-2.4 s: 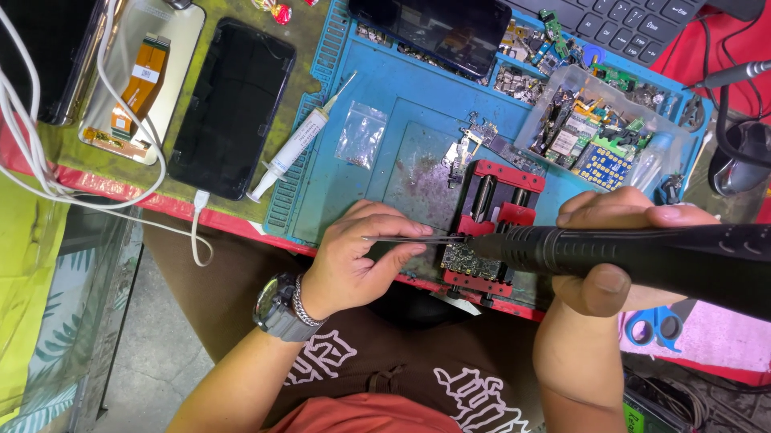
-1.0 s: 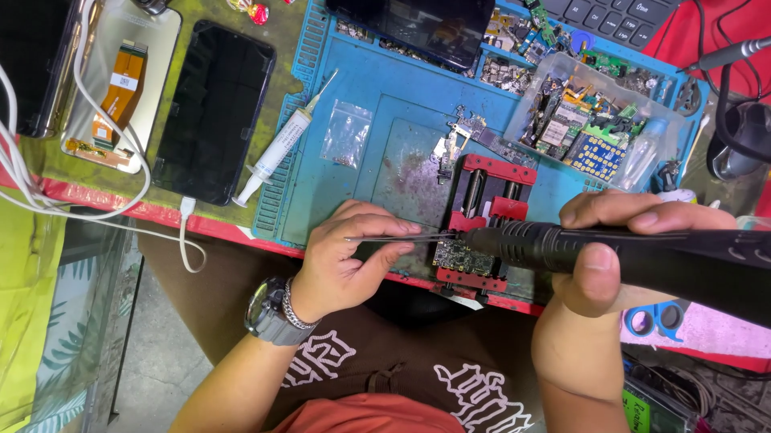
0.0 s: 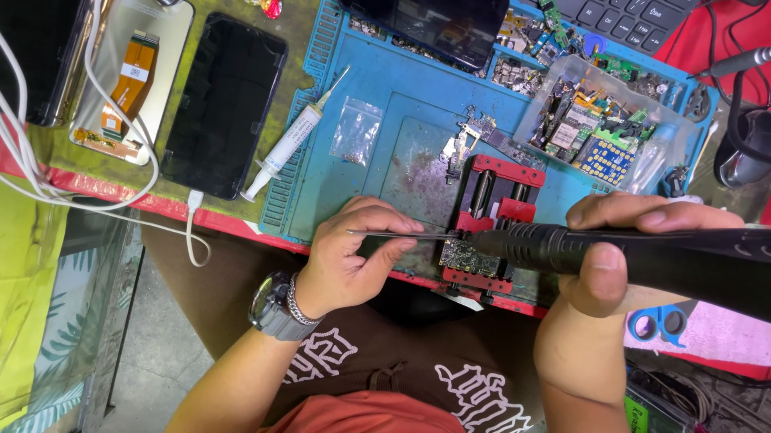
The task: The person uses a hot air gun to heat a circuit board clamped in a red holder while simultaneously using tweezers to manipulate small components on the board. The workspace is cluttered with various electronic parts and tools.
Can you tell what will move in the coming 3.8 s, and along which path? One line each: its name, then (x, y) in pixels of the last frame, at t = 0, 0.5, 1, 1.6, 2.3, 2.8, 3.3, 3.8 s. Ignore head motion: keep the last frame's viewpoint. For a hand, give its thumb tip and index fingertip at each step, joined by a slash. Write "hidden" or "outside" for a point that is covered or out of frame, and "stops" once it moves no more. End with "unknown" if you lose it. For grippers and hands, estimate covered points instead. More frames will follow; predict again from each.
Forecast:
metal tweezers: (400, 236) (393, 237) (387, 248) (388, 246) (393, 246) (395, 243) (398, 242) (404, 239)
left hand: (413, 239)/(410, 229) (409, 240)/(404, 233) (401, 254)/(398, 243) (407, 250)/(401, 242) (409, 249)/(404, 242) (413, 248)/(407, 241) (415, 247)/(410, 238) (417, 243)/(413, 231)

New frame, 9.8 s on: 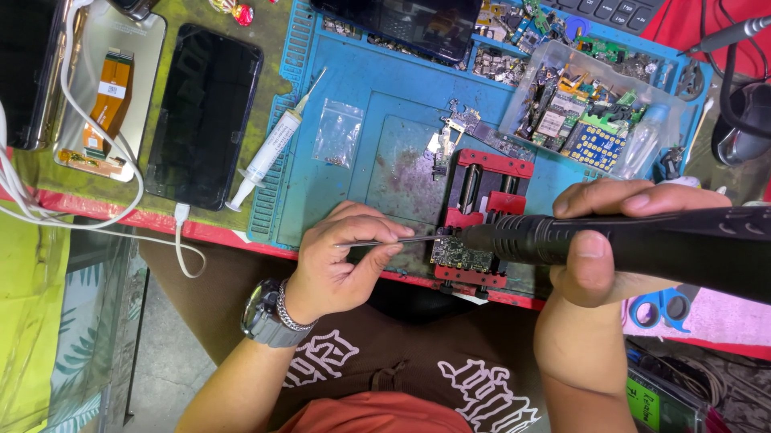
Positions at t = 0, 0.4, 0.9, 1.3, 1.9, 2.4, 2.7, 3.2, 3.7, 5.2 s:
black hot air gun: (618, 245) (618, 245) (621, 245) (623, 246) (622, 246) (619, 245) (618, 245) (617, 245) (617, 246) (638, 251)

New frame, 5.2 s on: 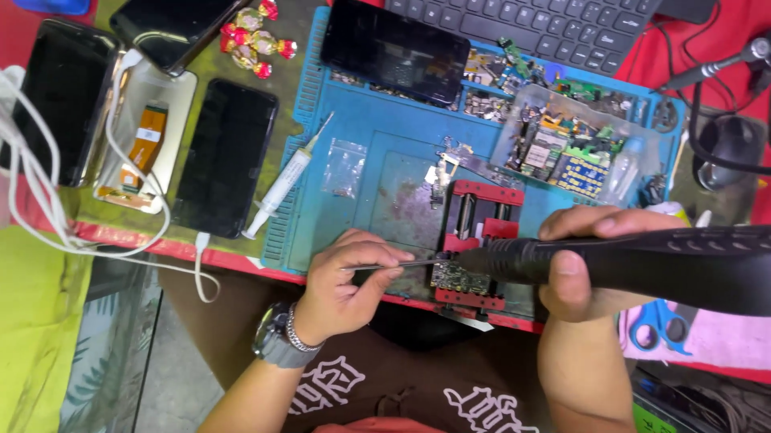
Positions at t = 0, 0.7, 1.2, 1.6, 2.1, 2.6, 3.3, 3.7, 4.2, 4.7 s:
black hot air gun: (608, 267) (592, 263) stops

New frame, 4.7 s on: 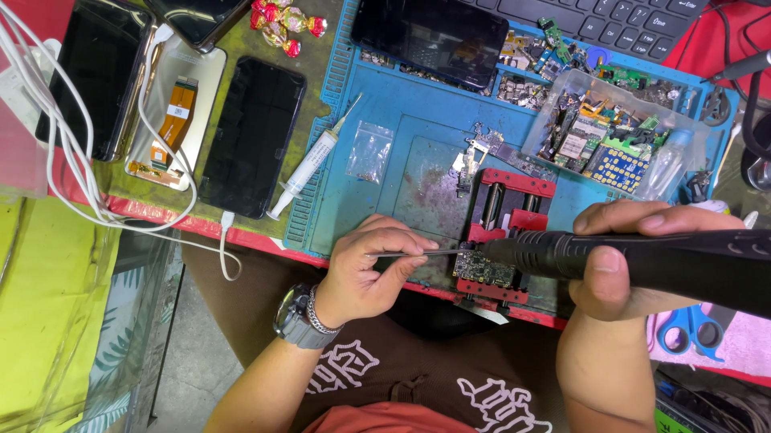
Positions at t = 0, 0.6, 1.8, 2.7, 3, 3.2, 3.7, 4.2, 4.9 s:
metal tweezers: (416, 253) (415, 253) (408, 247) stops
left hand: (423, 254)/(419, 253) (422, 257)/(418, 253) (410, 250)/(408, 245) stops

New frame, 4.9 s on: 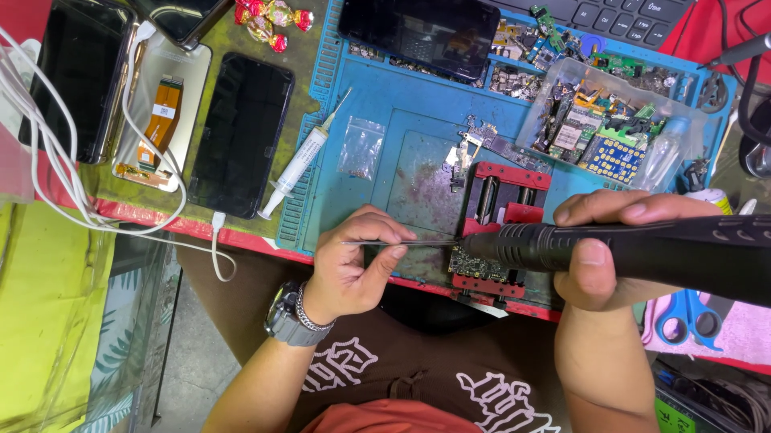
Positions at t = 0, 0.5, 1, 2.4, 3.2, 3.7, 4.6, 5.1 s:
black hot air gun: (620, 251) (621, 251) (623, 252) (648, 234) (648, 244) (635, 253) (627, 245) (626, 245)
metal tweezers: (399, 243) (398, 243) (395, 243) (327, 215) (323, 223) (390, 252) (399, 253) (400, 253)
left hand: (400, 245)/(397, 240) (400, 245)/(396, 240) (399, 247)/(394, 241) (333, 218)/(326, 216) (333, 225)/(322, 222) (392, 257)/(387, 252) (404, 257)/(397, 250) (404, 256)/(399, 250)
right hand: (591, 237)/(643, 216) (593, 237)/(644, 217) (593, 238)/(645, 217) (690, 229)/(729, 209) (653, 231)/(704, 210) (610, 241)/(660, 218) (598, 231)/(648, 207) (598, 234)/(646, 209)

